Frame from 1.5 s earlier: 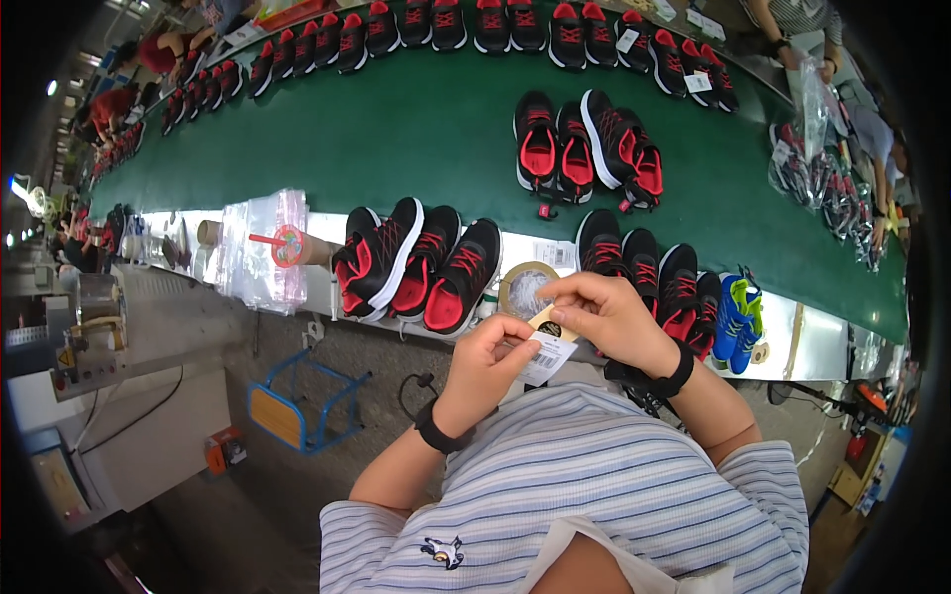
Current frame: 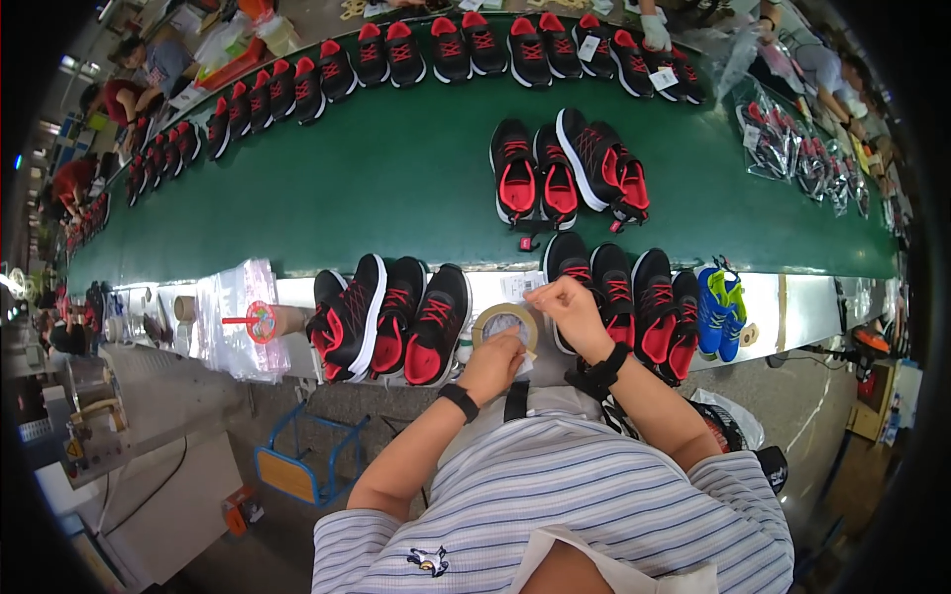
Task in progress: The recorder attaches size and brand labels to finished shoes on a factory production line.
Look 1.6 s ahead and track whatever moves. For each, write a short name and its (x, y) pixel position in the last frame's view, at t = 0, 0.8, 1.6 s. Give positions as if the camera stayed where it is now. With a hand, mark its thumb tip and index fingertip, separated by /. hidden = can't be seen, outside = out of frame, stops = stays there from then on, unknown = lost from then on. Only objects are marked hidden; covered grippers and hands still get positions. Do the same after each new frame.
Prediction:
white and tan hang tags: (522, 355) (590, 338) (587, 335)
left hand: (521, 358)/(518, 352) (578, 325)/(574, 313) (592, 330)/(600, 317)
right hand: (539, 300)/(542, 304) (618, 328)/(626, 326) (620, 318)/(630, 317)

